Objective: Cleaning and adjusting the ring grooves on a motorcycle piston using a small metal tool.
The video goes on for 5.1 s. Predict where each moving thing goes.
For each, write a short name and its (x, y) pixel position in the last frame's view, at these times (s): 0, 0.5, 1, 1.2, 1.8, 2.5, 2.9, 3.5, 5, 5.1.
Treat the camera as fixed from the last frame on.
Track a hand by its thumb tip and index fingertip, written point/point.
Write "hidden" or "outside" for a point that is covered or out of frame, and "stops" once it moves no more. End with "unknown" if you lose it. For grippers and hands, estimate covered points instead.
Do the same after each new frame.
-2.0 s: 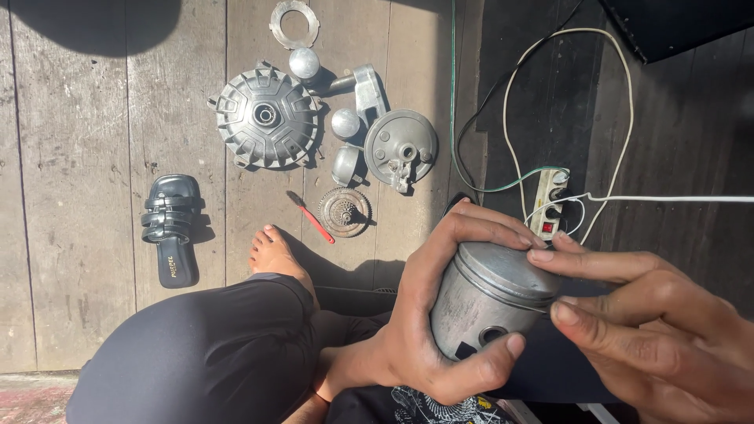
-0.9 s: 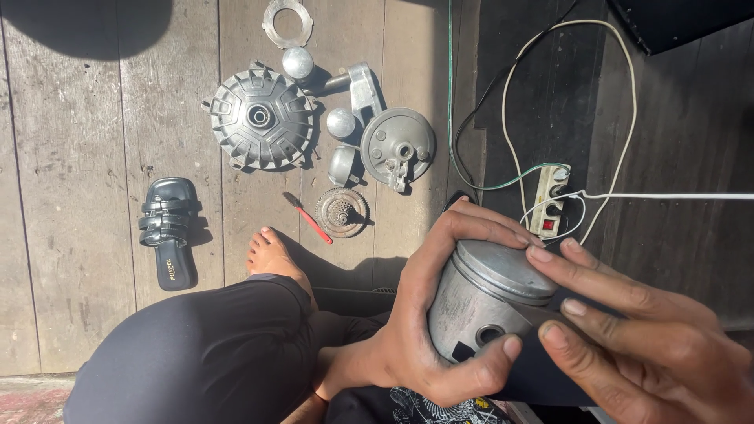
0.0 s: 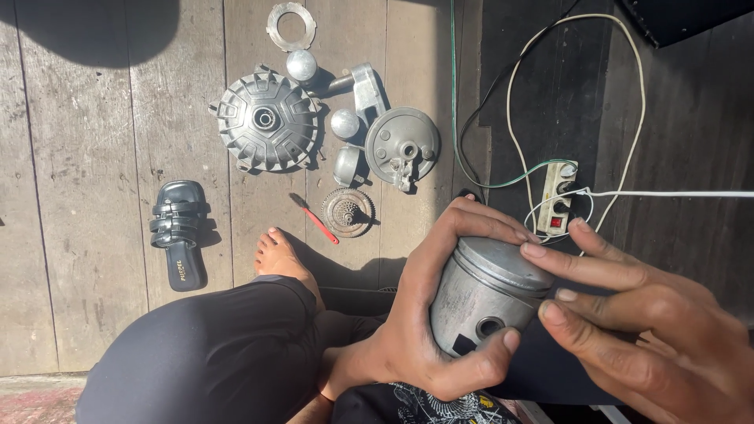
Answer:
thin flat dark scraping tool: (533, 304) (529, 306) (526, 303) (525, 303) (525, 295) (529, 304) (521, 285) (523, 285) (540, 323) (535, 318)
left hand: (504, 349)/(518, 244) (504, 348)/(515, 242) (501, 343)/(511, 242) (501, 340)/(509, 235) (497, 331)/(501, 228) (496, 343)/(508, 239) (494, 339)/(507, 240) (497, 339)/(512, 244) (496, 358)/(518, 258) (492, 352)/(513, 251)
right hand: (555, 344)/(543, 331) (533, 329)/(549, 344) (527, 355)/(538, 336) (524, 320)/(538, 333) (525, 278)/(515, 311) (524, 323)/(520, 328) (525, 292)/(535, 311) (532, 294)/(545, 316) (570, 347)/(575, 347) (562, 348)/(570, 344)

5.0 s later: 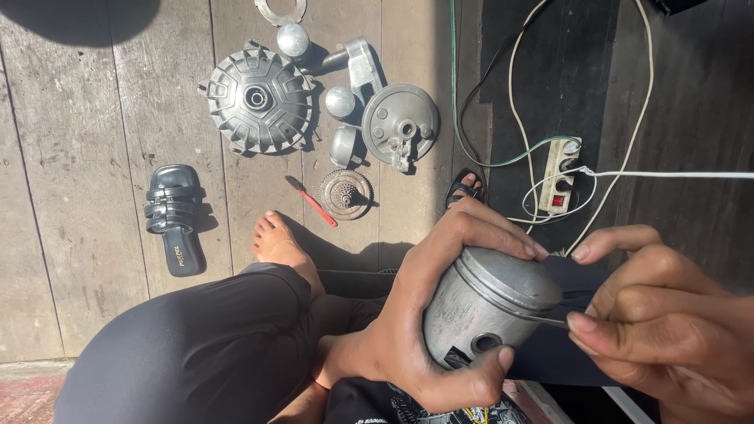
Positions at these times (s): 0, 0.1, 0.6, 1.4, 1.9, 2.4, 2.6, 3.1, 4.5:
thin flat dark scraping tool: (547, 319) (541, 313) (537, 317) (539, 324) (543, 324) (544, 328) (543, 326) (542, 320) (533, 300)
left hand: (499, 362)/(526, 256) (494, 356)/(521, 247) (492, 362)/(522, 252) (493, 369)/(520, 261) (507, 365)/(519, 255) (511, 367)/(520, 254) (509, 378)/(525, 261) (505, 361)/(518, 251) (506, 350)/(523, 250)
right hand: (578, 344)/(583, 346) (569, 345)/(578, 342) (566, 345)/(577, 345) (563, 358)/(579, 350) (570, 344)/(584, 355) (568, 352)/(573, 363) (575, 340)/(586, 357) (550, 343)/(570, 361) (552, 318)/(569, 331)

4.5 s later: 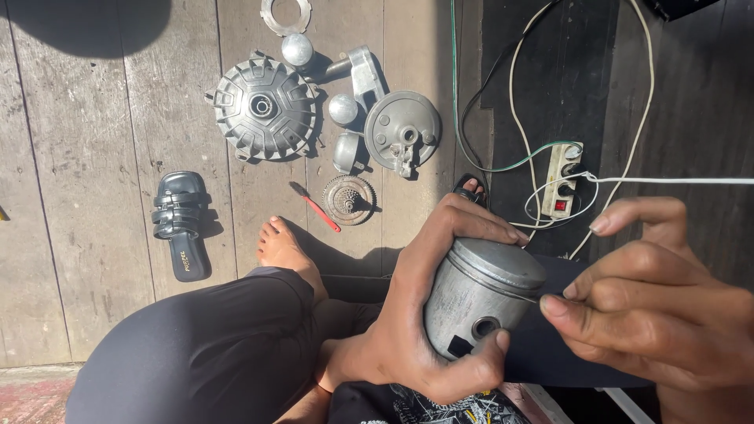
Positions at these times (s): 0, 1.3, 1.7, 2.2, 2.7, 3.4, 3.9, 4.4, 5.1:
thin flat dark scraping tool: (527, 299) (510, 288) (516, 280) (530, 295) (522, 299) (527, 300) (519, 302) (518, 290) (521, 294)
left hand: (495, 346)/(511, 248) (480, 340)/(497, 238) (481, 334)/(500, 231) (484, 348)/(507, 245) (486, 345)/(504, 254) (486, 343)/(504, 243) (485, 354)/(513, 261) (483, 350)/(508, 253) (480, 350)/(509, 261)
right hand: (545, 316)/(562, 329) (520, 294)/(537, 330) (531, 294)/(549, 307) (531, 303)/(525, 332) (525, 295)/(539, 333) (508, 352)/(525, 324) (529, 312)/(546, 335) (525, 314)/(533, 317) (535, 312)/(544, 322)

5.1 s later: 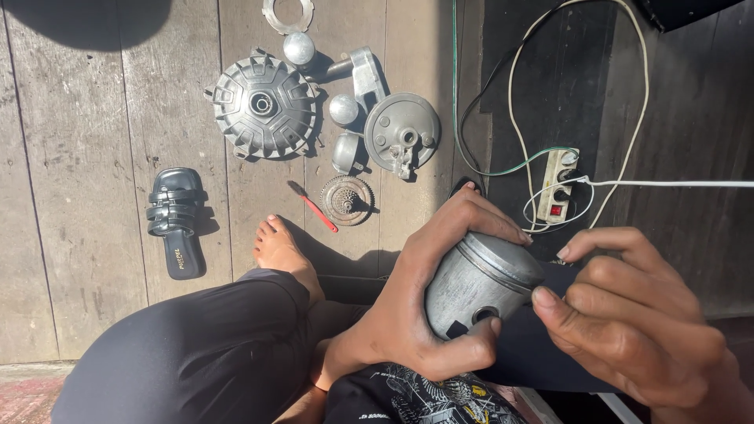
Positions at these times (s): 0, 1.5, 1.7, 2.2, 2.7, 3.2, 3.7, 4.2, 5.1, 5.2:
thin flat dark scraping tool: (525, 290) (532, 310) (536, 310) (530, 297) (514, 279) (516, 277) (520, 270) (518, 273) (515, 274) (533, 291)
left hand: (488, 340)/(517, 253) (491, 347)/(519, 252) (494, 342)/(521, 248) (491, 339)/(517, 246) (484, 319)/(508, 231) (484, 319)/(503, 228) (488, 323)/(511, 239) (490, 324)/(514, 244) (497, 331)/(524, 243) (499, 343)/(527, 255)
right hand: (539, 308)/(548, 317) (558, 344)/(551, 349) (555, 339)/(555, 345) (547, 300)/(569, 325) (534, 297)/(541, 310) (529, 282)/(532, 313) (540, 289)/(547, 289) (537, 295)/(536, 304) (533, 293)/(542, 299) (555, 307)/(570, 302)

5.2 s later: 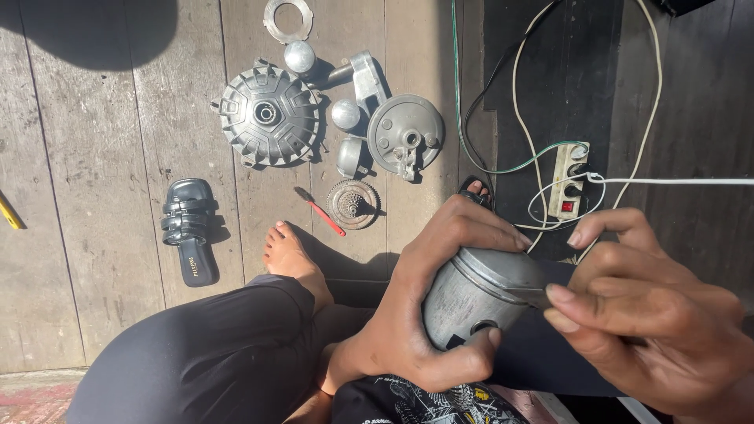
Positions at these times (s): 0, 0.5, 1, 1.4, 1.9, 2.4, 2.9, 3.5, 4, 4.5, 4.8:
gray metal piston: (477, 302) (480, 314) (485, 322) (472, 298) (472, 291) (476, 294) (475, 296) (483, 308) (486, 296) stops
thin flat dark scraping tool: (530, 296) (708, 267) (631, 305) (511, 300) (513, 291) (517, 284) (519, 299) (532, 310) (522, 291) (522, 295) (518, 310)
left hand: (489, 350)/(517, 261) (487, 365)/(519, 268) (491, 370)/(520, 276) (489, 335)/(505, 248) (483, 327)/(503, 252) (484, 328)/(511, 255) (483, 335)/(511, 256) (488, 351)/(523, 266) (494, 332)/(521, 253) (499, 341)/(529, 259) (498, 342)/(523, 258)
right hand: (553, 311)/(567, 306) (712, 298)/(708, 208) (636, 311)/(643, 280) (531, 312)/(536, 299) (521, 352)/(525, 307) (549, 325)/(529, 312) (551, 310)/(533, 320) (548, 338)/(552, 343) (539, 310)/(543, 305) (544, 329)/(543, 317) (549, 360)/(533, 330)

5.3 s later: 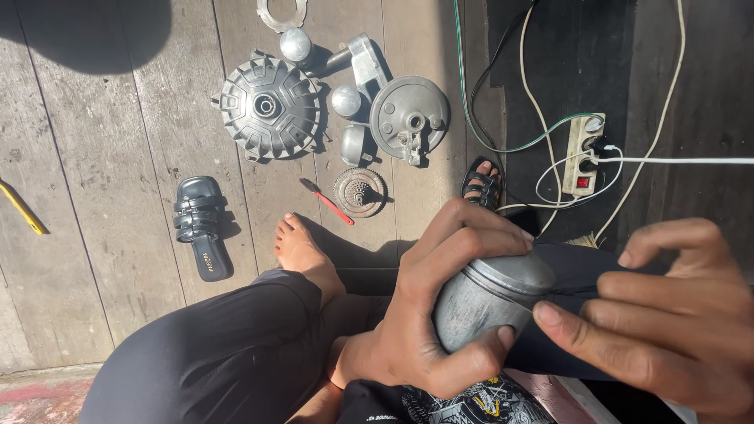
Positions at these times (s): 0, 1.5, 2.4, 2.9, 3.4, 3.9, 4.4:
gray metal piston: (489, 303) (478, 308) (471, 298) (472, 301) (471, 302) (470, 297) (474, 304)
left hand: (501, 347)/(528, 256) (477, 370)/(522, 246) (483, 331)/(504, 254) (481, 340)/(511, 261) (482, 333)/(508, 255) (482, 329)/(503, 255) (484, 339)/(509, 261)
right hand: (553, 343)/(545, 325) (576, 321)/(552, 297) (554, 308)/(553, 301) (562, 336)/(562, 328) (556, 324)/(553, 336) (551, 322)/(545, 310) (553, 332)/(550, 317)

